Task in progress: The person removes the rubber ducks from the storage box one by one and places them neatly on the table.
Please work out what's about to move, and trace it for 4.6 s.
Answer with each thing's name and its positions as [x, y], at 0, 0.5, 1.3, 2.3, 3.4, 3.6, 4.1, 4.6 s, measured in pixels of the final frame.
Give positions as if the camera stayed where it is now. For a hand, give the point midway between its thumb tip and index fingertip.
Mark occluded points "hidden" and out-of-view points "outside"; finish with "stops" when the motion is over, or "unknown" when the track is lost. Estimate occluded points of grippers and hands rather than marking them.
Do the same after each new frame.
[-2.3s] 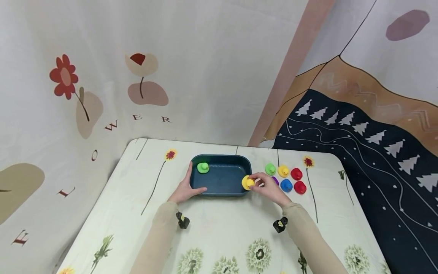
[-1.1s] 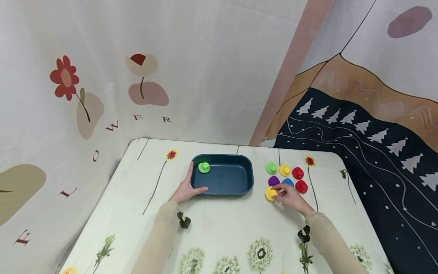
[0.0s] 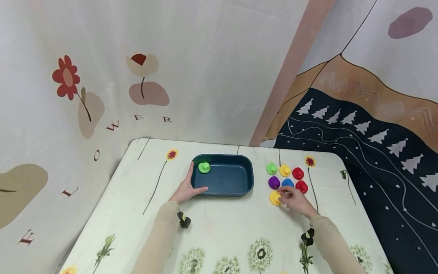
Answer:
right hand: [272, 196] [271, 185] [259, 170] [233, 159] [204, 163] [201, 164] [198, 165] [198, 171]

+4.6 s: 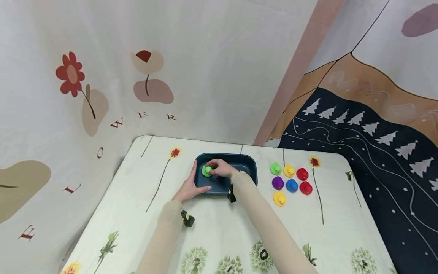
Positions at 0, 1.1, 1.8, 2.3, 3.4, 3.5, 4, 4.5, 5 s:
green rubber duck: [207, 170] [210, 179] [216, 181] [222, 182] [242, 182] [244, 182] [258, 184] [274, 191] [287, 196]
right hand: [201, 170] [202, 178] [209, 179] [215, 181] [237, 181] [239, 181] [253, 183] [269, 189] [283, 194]

